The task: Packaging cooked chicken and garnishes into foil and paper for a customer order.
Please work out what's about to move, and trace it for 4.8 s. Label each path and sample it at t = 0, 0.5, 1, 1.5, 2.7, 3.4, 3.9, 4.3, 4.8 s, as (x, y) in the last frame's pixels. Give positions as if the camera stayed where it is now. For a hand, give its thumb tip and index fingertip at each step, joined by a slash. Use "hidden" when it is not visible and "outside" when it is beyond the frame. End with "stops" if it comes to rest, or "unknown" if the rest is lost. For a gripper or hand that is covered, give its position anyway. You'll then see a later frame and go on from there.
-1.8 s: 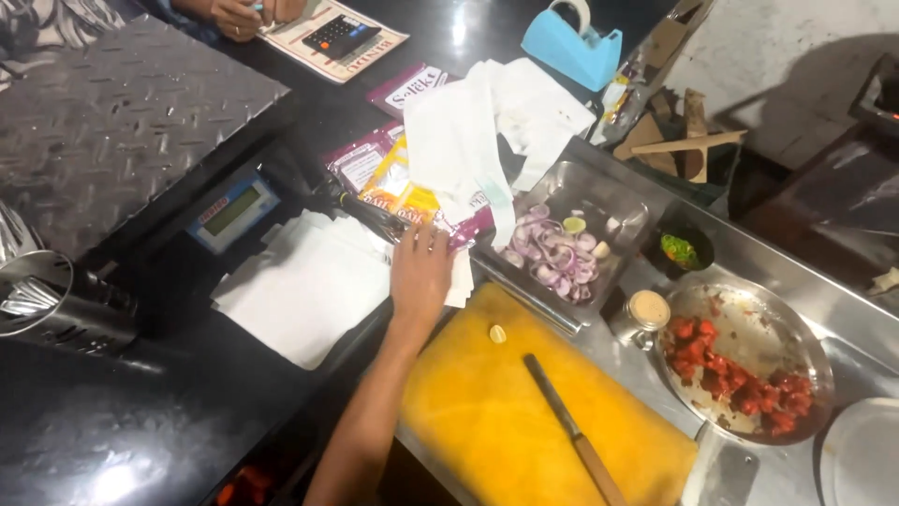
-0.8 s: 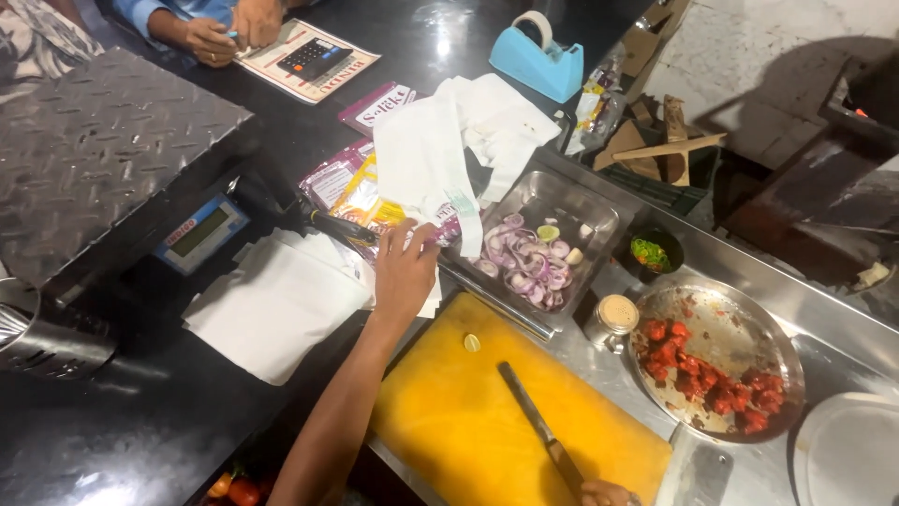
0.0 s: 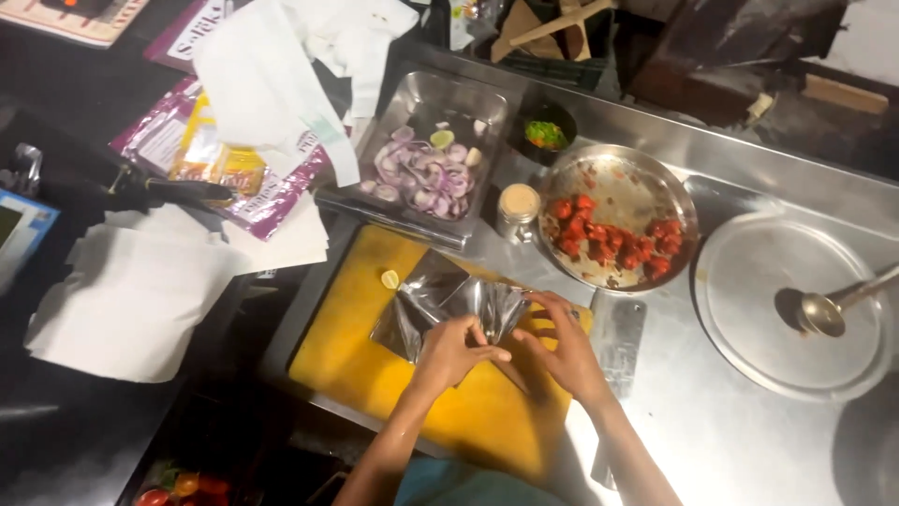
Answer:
silver foil pouch: (447, 306) (458, 304) (488, 297) (499, 312) (512, 306) (468, 283) (479, 278) (492, 274) (499, 268)
steel spice shaker: (518, 211) (518, 211) (518, 211) (518, 211) (518, 211) (505, 205) (712, 221) (727, 228) (701, 213)
left hand: (507, 358)/(474, 349) (507, 350)/(487, 332) (449, 342)/(443, 322) (469, 344)/(465, 331) (502, 307)/(510, 308) (433, 278)/(441, 277) (446, 276)/(453, 276) (459, 273)/(466, 270) (461, 265)/(466, 261)
right hand: (522, 333)/(535, 297) (523, 325)/(529, 315) (552, 336)/(559, 322) (558, 328)/(554, 312) (517, 334)/(519, 303) (522, 221)/(510, 237) (692, 239)/(696, 249) (699, 246)/(707, 257) (702, 225)/(712, 238)

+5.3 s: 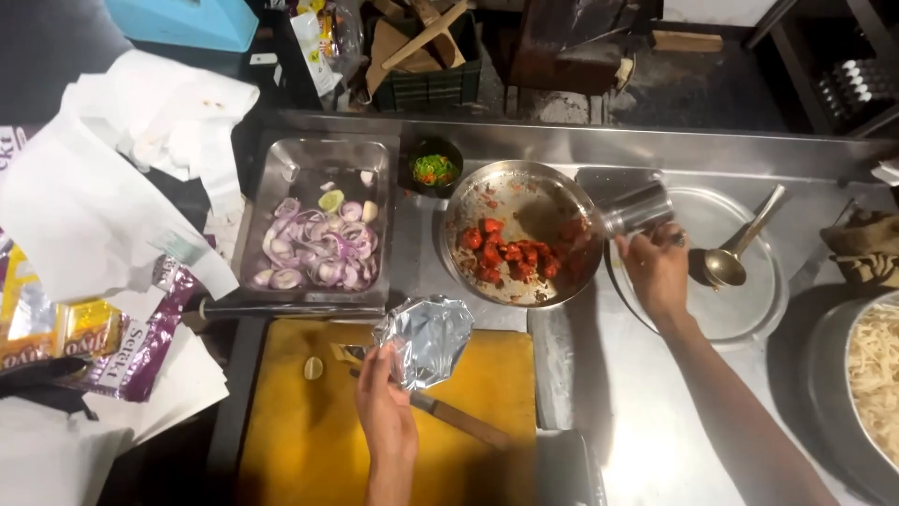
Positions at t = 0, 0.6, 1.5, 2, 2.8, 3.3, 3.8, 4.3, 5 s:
silver foil pouch: (424, 342) (428, 344) (434, 354) (429, 353) (429, 341) (396, 368) (397, 362) (404, 368) (412, 357)
steel spice shaker: (635, 211) (556, 186) (525, 228) (531, 179) (625, 222) (603, 227) (435, 272) (406, 282) (406, 282)
handful of red chicken pieces: (485, 242) (485, 242) (485, 242) (485, 242) (485, 242) (485, 242) (485, 242) (480, 254) (435, 351)
left hand: (386, 356)/(390, 347) (385, 360)/(394, 348) (391, 368)/(401, 353) (387, 368)/(395, 354) (395, 376)/(396, 359) (383, 422)/(380, 404) (364, 407)/(368, 391) (393, 400)/(397, 402) (411, 377)/(416, 373)
right hand: (610, 251)/(625, 256) (543, 229)/(558, 236) (537, 257)/(541, 252) (526, 225)/(533, 218) (621, 259)/(622, 250) (613, 239)/(603, 242) (455, 276)/(450, 293) (476, 264)/(472, 234) (437, 365)/(426, 337)

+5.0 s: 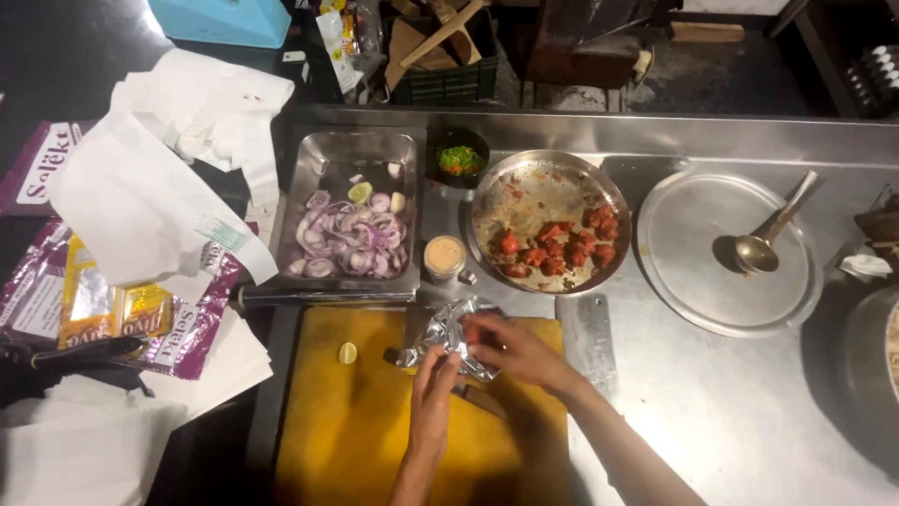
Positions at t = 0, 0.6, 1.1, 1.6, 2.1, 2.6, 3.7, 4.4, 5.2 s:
silver foil pouch: (457, 339) (462, 341) (458, 338) (467, 343) (455, 351) (455, 351) (455, 351) (457, 349) (485, 361)
handful of red chicken pieces: (523, 256) (513, 266) (489, 330) (484, 344) (477, 350) (477, 350) hidden hidden hidden
handful of red chicken pieces: (565, 245) (565, 245) (565, 245) (565, 249) (561, 255) (548, 266) (508, 331) (495, 339) (480, 359)
left hand: (455, 359)/(458, 356) (442, 355)/(442, 341) (442, 352)/(440, 332) (444, 364)/(440, 340) (52, 412)/(32, 395) (150, 314)/(148, 311) unknown
right hand: (480, 347)/(468, 319) (516, 281)/(498, 255) (490, 338)/(480, 307) (558, 263)/(545, 231) (560, 260)/(542, 236) (560, 278)/(544, 251) (517, 340)/(516, 301) (509, 339)/(510, 323) (576, 268)/(581, 237)

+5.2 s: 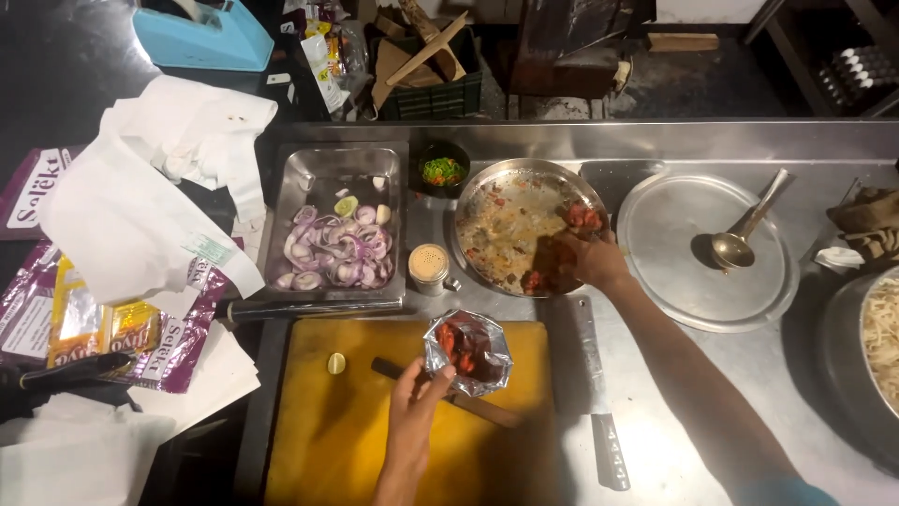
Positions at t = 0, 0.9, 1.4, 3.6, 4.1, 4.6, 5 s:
silver foil pouch: (468, 351) (459, 340) (465, 341) outside outside outside (432, 387)
wooden-handled knife: (449, 395) (449, 395) (449, 395) hidden (483, 358) (457, 404) (377, 378)
handful of red chicken pieces: (565, 256) (478, 327) (455, 335) hidden hidden hidden hidden
left hand: (446, 370)/(442, 354) (443, 361)/(440, 348) (434, 366)/(432, 355) outside outside outside (394, 370)/(401, 357)
right hand: (557, 259)/(560, 229) (483, 342)/(476, 308) (543, 275)/(537, 257) unknown

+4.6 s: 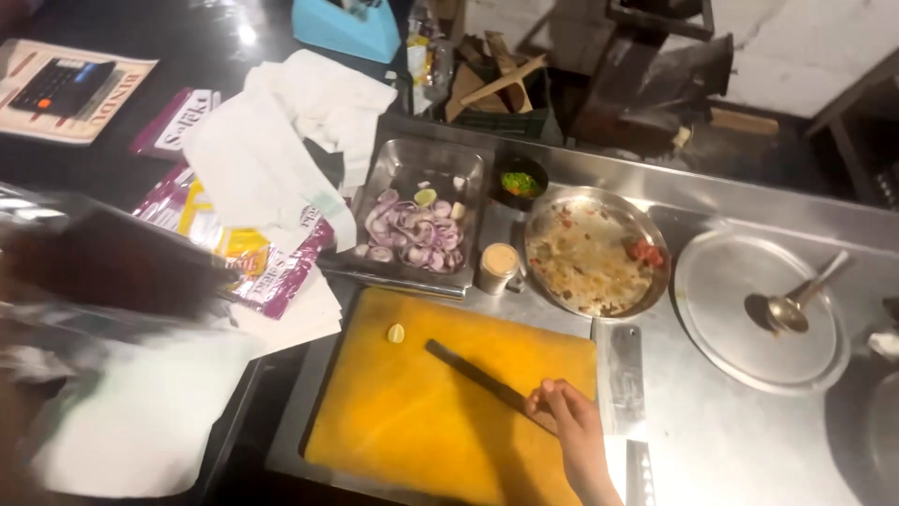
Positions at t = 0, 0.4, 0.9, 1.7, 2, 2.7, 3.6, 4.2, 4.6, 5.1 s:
silver foil pouch: (98, 267) (508, 367) (520, 369) (511, 342) (505, 329) (493, 313) (516, 350) (525, 370) (541, 369) (526, 371)
wooden-handled knife: (511, 398) (466, 381) stops
left hand: (133, 294)/(117, 277) (484, 340)/(487, 333) (472, 371)/(477, 336) (532, 368)/(515, 332) (501, 332)/(508, 315) (505, 331)/(496, 314) (529, 355)/(530, 345) (525, 376)/(530, 368) (537, 384)/(524, 348) (530, 364)/(530, 355)
right hand: (550, 384)/(537, 399) (551, 361)/(533, 357) (575, 366)/(580, 364) (521, 342)/(518, 332) (531, 216)/(528, 213) (513, 182)/(514, 184) (555, 426)/(541, 428) (526, 376)/(525, 342) (539, 374)/(538, 352) (585, 413)/(568, 401)

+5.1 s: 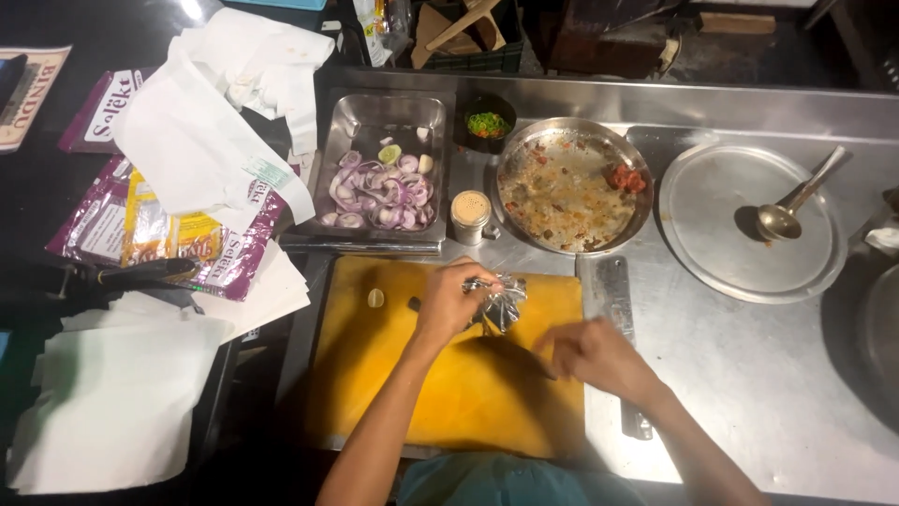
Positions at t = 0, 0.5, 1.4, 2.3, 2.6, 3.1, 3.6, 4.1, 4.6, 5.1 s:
silver foil pouch: (496, 302) (491, 304) (505, 292) (454, 289) stops
white carry bag with green print: (197, 148) (197, 148) (197, 148) (197, 148) (177, 138) (171, 143) (165, 140) (160, 142) (140, 197) (187, 224)
left hand: (501, 294)/(501, 285) (494, 302)/(499, 293) (502, 297)/(504, 274) (231, 334)/(218, 322) (151, 331)/(123, 320) (160, 322)/(139, 312) (159, 319)/(138, 310) (160, 321)/(140, 312) (130, 331)/(111, 321) (151, 333)/(154, 322)
right hand: (564, 337)/(547, 327) (500, 316)/(501, 263) (547, 335)/(532, 298) (376, 257)/(375, 245) (201, 171)/(193, 157) (204, 196)/(200, 188) (207, 197)/(199, 190) (205, 192)/(194, 185) (148, 216)/(128, 215) (185, 227)/(181, 220)

